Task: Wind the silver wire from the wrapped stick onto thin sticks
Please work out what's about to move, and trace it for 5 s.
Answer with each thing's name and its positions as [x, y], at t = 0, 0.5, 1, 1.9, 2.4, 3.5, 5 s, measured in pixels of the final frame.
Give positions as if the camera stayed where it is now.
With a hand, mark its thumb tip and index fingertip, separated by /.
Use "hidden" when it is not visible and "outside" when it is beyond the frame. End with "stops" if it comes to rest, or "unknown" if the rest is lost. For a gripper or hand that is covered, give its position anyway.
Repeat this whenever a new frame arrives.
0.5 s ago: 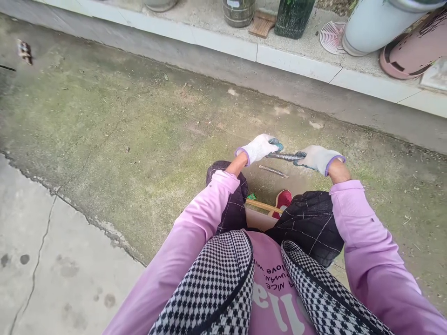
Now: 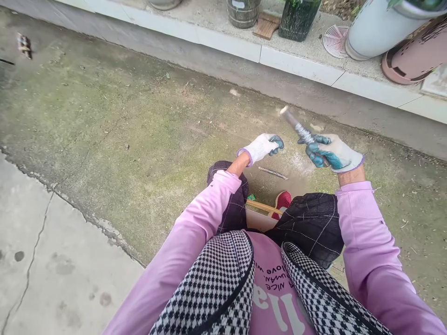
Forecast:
thick stick wrapped with silver wire: [307, 137] [294, 154] [308, 132] [316, 122] [297, 147] [292, 152] [298, 137]
left hand: [277, 147]/[281, 148] [279, 150]/[279, 152] [282, 148]/[285, 149] [279, 150]/[283, 152] [277, 149]/[280, 152] [277, 151]/[278, 153] [284, 157]/[285, 154]
right hand: [298, 152]/[297, 146] [289, 163]/[298, 159] [301, 148]/[297, 143] [307, 138]/[305, 134] [294, 157]/[299, 157] [289, 162]/[302, 161] [292, 150]/[294, 149]

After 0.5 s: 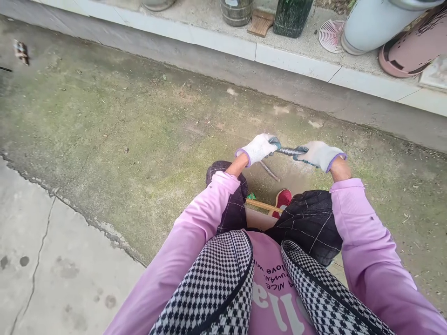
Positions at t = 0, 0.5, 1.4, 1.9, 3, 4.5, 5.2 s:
thick stick wrapped with silver wire: [292, 152] [305, 130] [312, 119] [295, 145] [291, 151] [295, 135] [295, 137]
right hand: [288, 161]/[297, 157] [298, 146]/[294, 141] [304, 136]/[302, 131] [292, 155]/[297, 155] [288, 161]/[301, 159] [290, 148]/[292, 147] [289, 145]/[295, 146]

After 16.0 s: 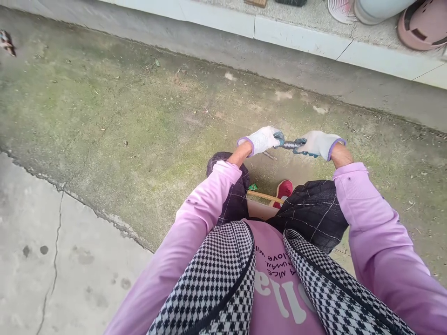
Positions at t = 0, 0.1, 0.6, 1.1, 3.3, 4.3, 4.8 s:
thick stick wrapped with silver wire: [291, 145] [292, 142] [295, 128] [292, 127] [299, 129] [295, 134] [293, 143]
left hand: [276, 144]/[279, 146] [276, 142]/[280, 146] [283, 136]/[285, 136] [290, 129]/[290, 123] [282, 140]/[285, 142] [281, 145]/[286, 144] [275, 142]/[279, 143]
right hand: [285, 155]/[295, 153] [291, 153]/[299, 152] [284, 139]/[295, 136] [285, 133]/[292, 140] [299, 135]/[306, 138] [292, 142]/[303, 143] [290, 150]/[293, 149]

